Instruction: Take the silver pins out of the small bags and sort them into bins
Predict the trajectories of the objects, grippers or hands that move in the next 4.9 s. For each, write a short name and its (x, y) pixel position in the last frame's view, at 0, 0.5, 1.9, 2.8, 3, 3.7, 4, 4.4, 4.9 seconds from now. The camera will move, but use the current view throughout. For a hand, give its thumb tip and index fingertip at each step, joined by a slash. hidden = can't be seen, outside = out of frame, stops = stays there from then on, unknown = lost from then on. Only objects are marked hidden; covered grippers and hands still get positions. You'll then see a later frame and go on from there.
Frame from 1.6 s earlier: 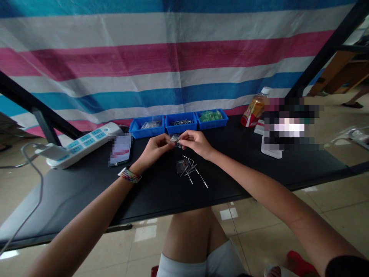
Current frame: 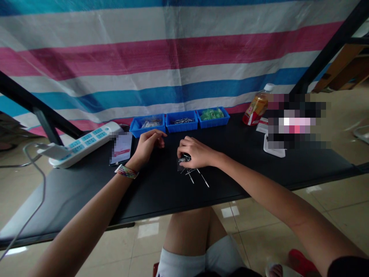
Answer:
small clear plastic bag: (182, 163) (181, 153) (176, 137) (177, 138) (177, 138) (153, 121) hidden hidden hidden
silver pin: hidden hidden hidden hidden hidden hidden (183, 151) (179, 142) (180, 140)
left hand: (163, 133)/(166, 137) (171, 138)/(172, 142) (170, 132)/(169, 149) (175, 140)/(176, 138) (175, 139)/(175, 136) (154, 128)/(156, 126) (168, 135)/(171, 139) (177, 141)/(177, 148) (177, 142)/(176, 144)
right hand: (181, 164)/(181, 159) (177, 149)/(179, 146) (178, 139)/(179, 137) (179, 139)/(180, 130) (179, 139)/(182, 132) (192, 152)/(189, 154) (188, 151)/(188, 151) (182, 145)/(184, 143) (181, 142)/(185, 140)

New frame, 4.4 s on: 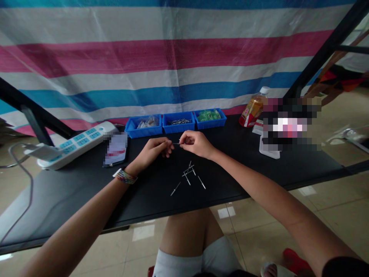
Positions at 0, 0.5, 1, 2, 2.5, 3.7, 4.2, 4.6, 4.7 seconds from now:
left hand: (174, 143)/(173, 150) (173, 143)/(173, 145) (175, 145)/(171, 145) (170, 142)/(171, 141) (171, 143)/(172, 143) (173, 141)/(171, 146) stops
right hand: (179, 146)/(181, 144) (178, 143)/(181, 141) (179, 143)/(182, 141) (182, 144)/(177, 142) (186, 142)/(181, 145) (179, 140)/(182, 139) stops

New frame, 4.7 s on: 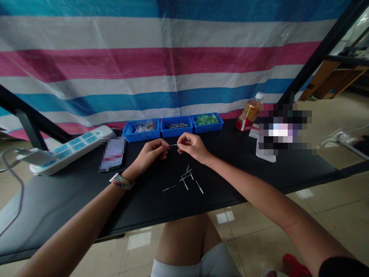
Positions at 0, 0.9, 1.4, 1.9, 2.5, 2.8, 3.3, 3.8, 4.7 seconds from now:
silver pin: (187, 168) (187, 168) (186, 168) (175, 148) (175, 146) (175, 146) (175, 146) hidden hidden
silver pin: (186, 172) (186, 172) (186, 172) (186, 172) (186, 172) (186, 172) (186, 172) (186, 172) (170, 173)
right hand: (176, 146)/(179, 144) (189, 133)/(186, 132) (191, 169)/(188, 166) (177, 150)/(179, 148) (176, 147)/(179, 145) (178, 146)/(181, 144) (178, 146)/(180, 143) (187, 132)/(184, 128) (172, 173)/(169, 175)

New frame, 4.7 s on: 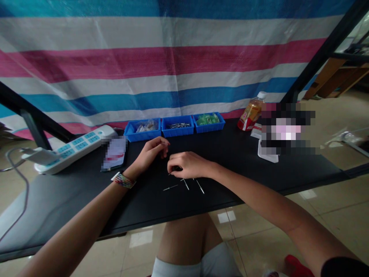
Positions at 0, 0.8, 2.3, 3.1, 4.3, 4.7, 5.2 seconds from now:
silver pin: (171, 172) (172, 146) (174, 145) hidden hidden hidden hidden
silver pin: (186, 178) (186, 178) (186, 178) (186, 178) (177, 154) (176, 148) (174, 144)
left hand: (169, 144)/(169, 146) (172, 146)/(170, 152) (172, 146)/(169, 150) (169, 145)/(170, 145) (178, 155)/(176, 155) (174, 149)/(171, 148) (171, 144)/(170, 149)
right hand: (173, 172)/(170, 174) (173, 147)/(176, 146) (178, 146)/(180, 144) (187, 135)/(187, 138) (177, 154)/(179, 152) (176, 147)/(178, 147) (176, 147)/(179, 145)

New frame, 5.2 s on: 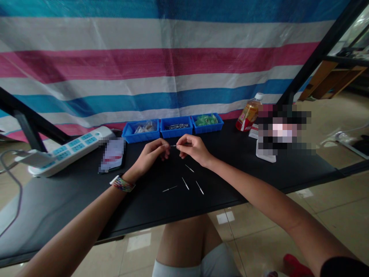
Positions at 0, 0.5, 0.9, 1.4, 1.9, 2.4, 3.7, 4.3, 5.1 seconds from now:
silver pin: (190, 168) (190, 168) (190, 168) (190, 168) (190, 168) (189, 168) (174, 148) (175, 147) hidden
left hand: (170, 145)/(169, 150) (171, 145)/(169, 150) (172, 146)/(170, 152) (172, 149)/(170, 150) (167, 144)/(166, 140) (168, 146)/(169, 144) (173, 150)/(169, 151) (173, 150)/(170, 152) (165, 146)/(164, 139)
right hand: (175, 148)/(178, 146) (177, 146)/(179, 144) (176, 145)/(181, 144) (177, 147)/(180, 146) (188, 131)/(188, 127) (189, 167)/(189, 166) (174, 148)/(180, 146) (177, 145)/(180, 143) (187, 129)/(186, 129)

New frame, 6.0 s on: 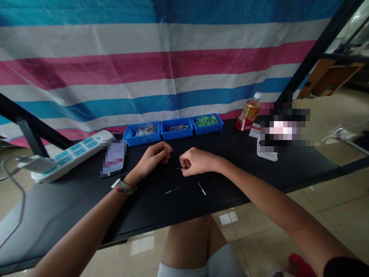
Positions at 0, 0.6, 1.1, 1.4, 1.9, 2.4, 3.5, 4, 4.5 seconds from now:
silver pin: (180, 169) (168, 166) (172, 163) (175, 156) (173, 151) (175, 149) hidden hidden hidden
silver pin: (172, 191) (172, 191) (172, 191) (172, 191) (172, 191) (172, 191) (172, 191) (167, 194) (174, 154)
left hand: (172, 151)/(172, 152) (175, 154)/(173, 158) (171, 165)/(170, 163) (173, 161)/(173, 160) (172, 149)/(168, 157) (173, 149)/(169, 154) (172, 150)/(168, 147) (169, 150)/(169, 148) (171, 151)/(172, 156)
right hand: (184, 173)/(187, 171) (180, 166)/(176, 163) (179, 163)/(174, 162) (176, 157)/(177, 160) (177, 152)/(179, 151) (178, 151)/(181, 148) (185, 132)/(186, 129) (168, 193)/(167, 194) (177, 152)/(176, 151)

